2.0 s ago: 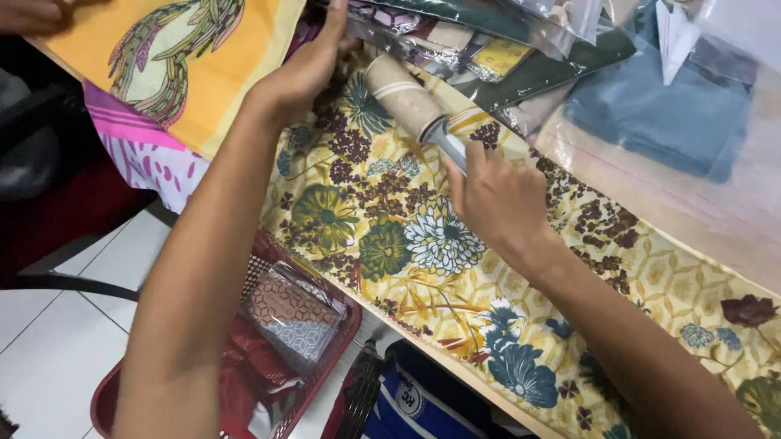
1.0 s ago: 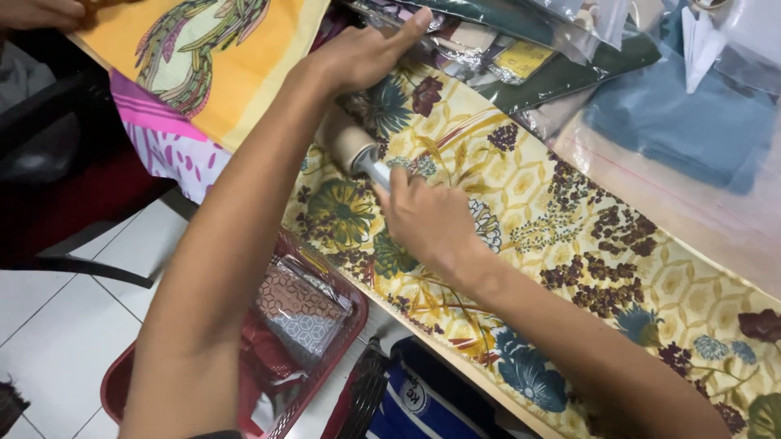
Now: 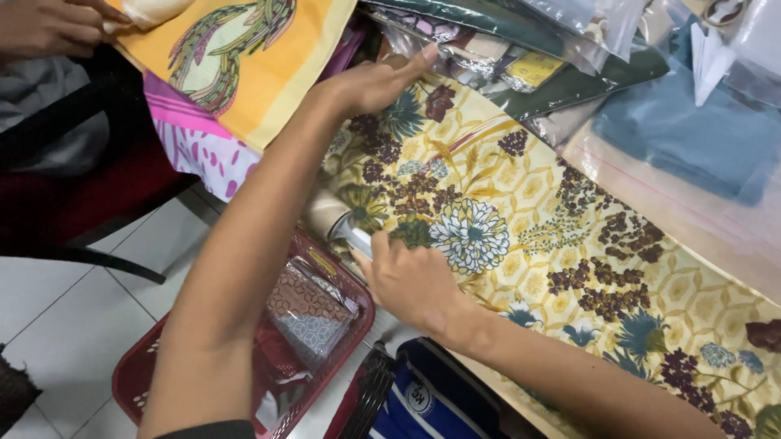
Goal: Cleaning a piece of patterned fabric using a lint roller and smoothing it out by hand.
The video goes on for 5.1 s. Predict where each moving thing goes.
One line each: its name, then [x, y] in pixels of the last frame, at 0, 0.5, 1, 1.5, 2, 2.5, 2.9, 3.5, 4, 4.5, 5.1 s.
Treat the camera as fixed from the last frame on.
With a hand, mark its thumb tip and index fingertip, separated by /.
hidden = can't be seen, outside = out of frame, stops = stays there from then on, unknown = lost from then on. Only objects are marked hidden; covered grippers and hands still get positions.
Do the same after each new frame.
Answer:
lint roller: [332, 219] [419, 157] [468, 94] [531, 81] [503, 85] [427, 66] [424, 120] [359, 89] [398, 109] [398, 101] [360, 95]
left hand: [431, 57]/[431, 81] [413, 65]/[365, 129] [393, 84]/[394, 75] [423, 53]/[418, 42] [447, 70]/[426, 108] [459, 112]/[452, 119] [407, 180]/[394, 160] [346, 136]/[324, 133] [379, 143]/[365, 146] [378, 148]/[354, 146] [345, 134]/[324, 124]
right hand: [357, 252]/[385, 253] [452, 212]/[447, 238] [477, 158]/[455, 181] [530, 148]/[502, 166] [510, 154]/[485, 174] [496, 152]/[473, 159] [519, 154]/[511, 154] [529, 153]/[522, 151] [528, 154]/[522, 152] [530, 151]/[523, 151] [636, 119]/[625, 120]

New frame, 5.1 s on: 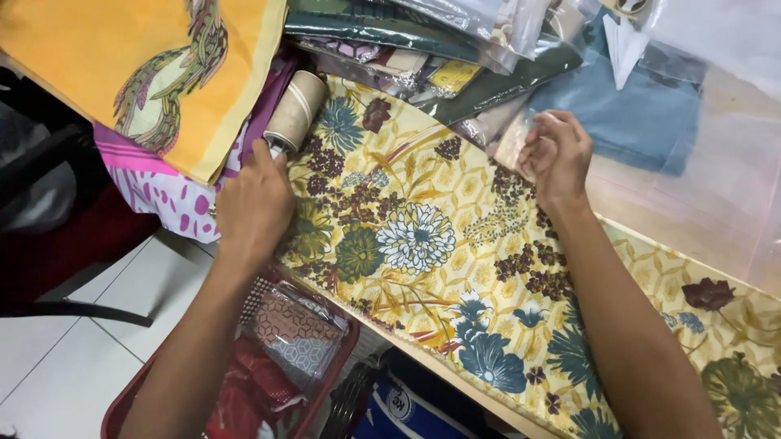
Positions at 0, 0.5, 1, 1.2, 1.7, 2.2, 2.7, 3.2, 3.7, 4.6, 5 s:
lint roller: [292, 121] [334, 124] [341, 146] [332, 167] [281, 144] [268, 181] [303, 233] [268, 223] [282, 227] [290, 240] [325, 257]
left hand: [281, 159]/[262, 152] [319, 164]/[307, 160] [315, 188]/[302, 190] [311, 200]/[300, 210] [264, 191]/[248, 199] [251, 219]/[243, 231] [280, 279]/[267, 285] [249, 276]/[235, 274] [261, 273]/[248, 277] [267, 288]/[253, 290] [294, 326]/[279, 318]
right hand: [549, 113]/[542, 115] [534, 118]/[525, 120] [529, 118]/[520, 124] [527, 120]/[518, 126] [525, 121]/[518, 127] [523, 121]/[516, 127] [518, 127]/[512, 130] stops

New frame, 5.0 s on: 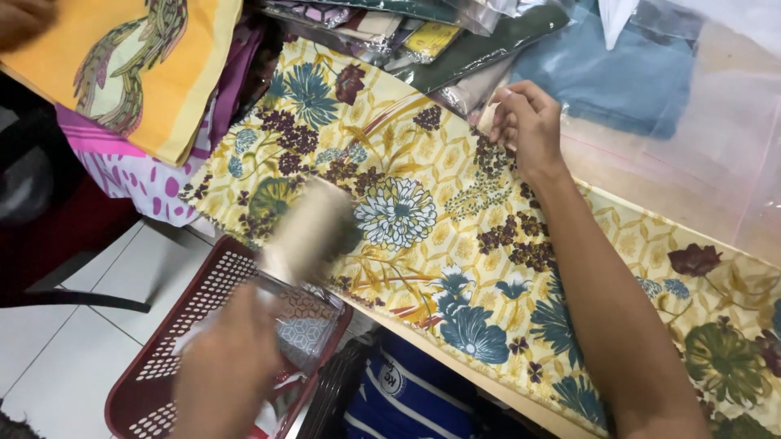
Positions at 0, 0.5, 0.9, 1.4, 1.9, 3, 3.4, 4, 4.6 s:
lint roller: [300, 239] [249, 211] [251, 216] [260, 212] [320, 255] [294, 227] [207, 175] [241, 145] [316, 149]
left hand: [270, 312]/[254, 304] [235, 264]/[225, 276] [236, 287]/[222, 287] [242, 261]/[232, 274] [280, 319]/[270, 299] [262, 271]/[258, 263] [190, 223]/[181, 225] [219, 185]/[207, 196] [283, 186]/[268, 189]

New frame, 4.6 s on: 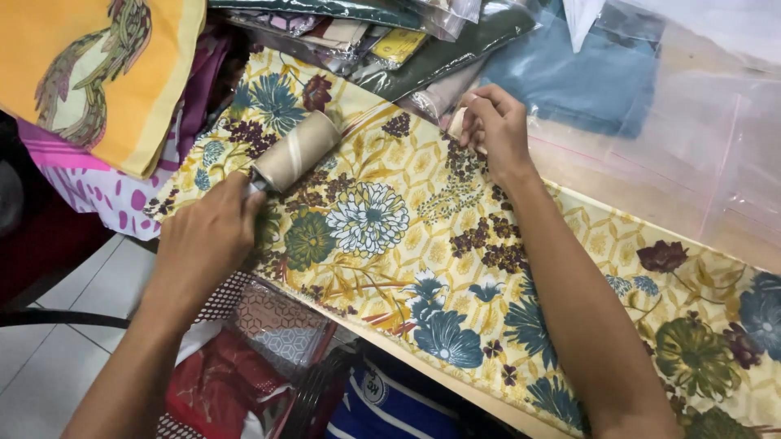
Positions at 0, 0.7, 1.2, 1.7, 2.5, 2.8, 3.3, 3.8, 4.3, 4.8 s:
lint roller: [290, 156] [295, 140] [225, 110] [283, 130] [320, 137] [315, 132] [269, 126] [292, 140] [237, 127] [260, 152]
left hand: [258, 194]/[243, 197] [270, 191]/[251, 190] [215, 153]/[196, 153] [264, 165]/[254, 174] [294, 173]/[282, 183] [288, 172]/[275, 172] [249, 162]/[241, 170] [263, 188]/[247, 198] [220, 163]/[207, 175] [237, 191]/[226, 199]

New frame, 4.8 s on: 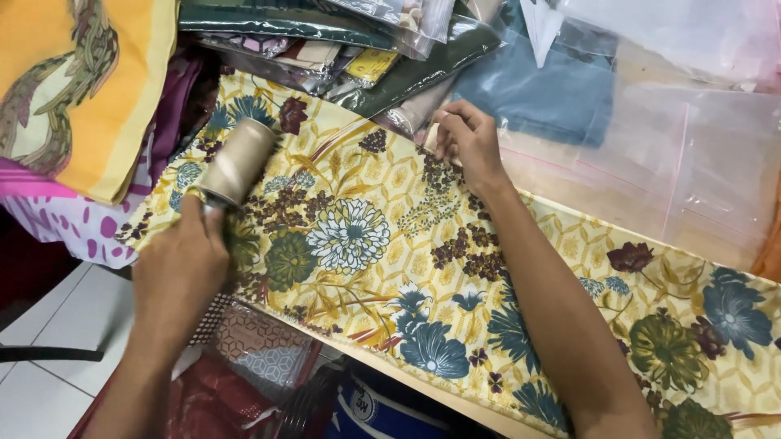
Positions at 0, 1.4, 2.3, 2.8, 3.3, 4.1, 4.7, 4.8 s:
lint roller: [233, 169] [213, 183] [154, 184] [206, 201] [301, 231] [225, 190] [263, 213] [221, 193]
left hand: [211, 210]/[199, 219] [191, 230]/[186, 237] [137, 238]/[132, 245] [185, 249]/[178, 261] [265, 270]/[259, 283] [195, 235]/[190, 246] [233, 260]/[226, 267] [200, 239]/[190, 254]
right hand: [441, 116]/[434, 119] [442, 112]/[437, 115] [441, 119]/[435, 121] [445, 118]/[439, 121] [447, 125]/[462, 83] [449, 123]/[505, 70] [451, 124]/[504, 70] [452, 123]/[511, 69]

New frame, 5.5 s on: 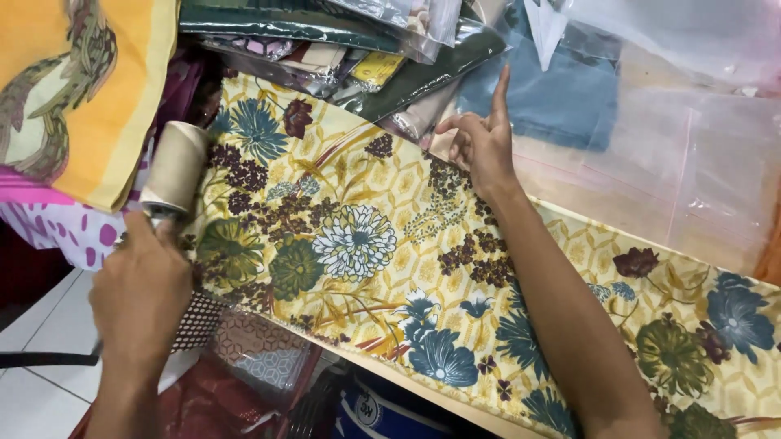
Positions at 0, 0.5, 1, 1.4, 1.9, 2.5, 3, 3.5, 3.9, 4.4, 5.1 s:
lint roller: [172, 177] [289, 229] [297, 236] [242, 209] [205, 191] [249, 205] [246, 180] [507, 209] [660, 362] outside outside
yellow floral fabric: [473, 268] [473, 268] [473, 268] [473, 268] [473, 268] [473, 268] [473, 268] [473, 268] [473, 268] [473, 268] [698, 357]
left hand: [160, 225]/[149, 233] [262, 273]/[247, 292] [267, 282]/[255, 290] [217, 260]/[211, 279] [192, 241]/[175, 250] [221, 251]/[209, 265] [228, 262]/[242, 239] [493, 332]/[498, 276] [608, 433]/[614, 379] [575, 421]/[576, 355] outside
right hand: [457, 121]/[511, 69] [455, 123]/[511, 68] [457, 121]/[519, 65] [456, 122]/[471, 80] [449, 125]/[461, 84] [452, 127]/[475, 82] [478, 89]/[472, 71] [617, 296]/[540, 246] [665, 432]/[652, 384] outside outside

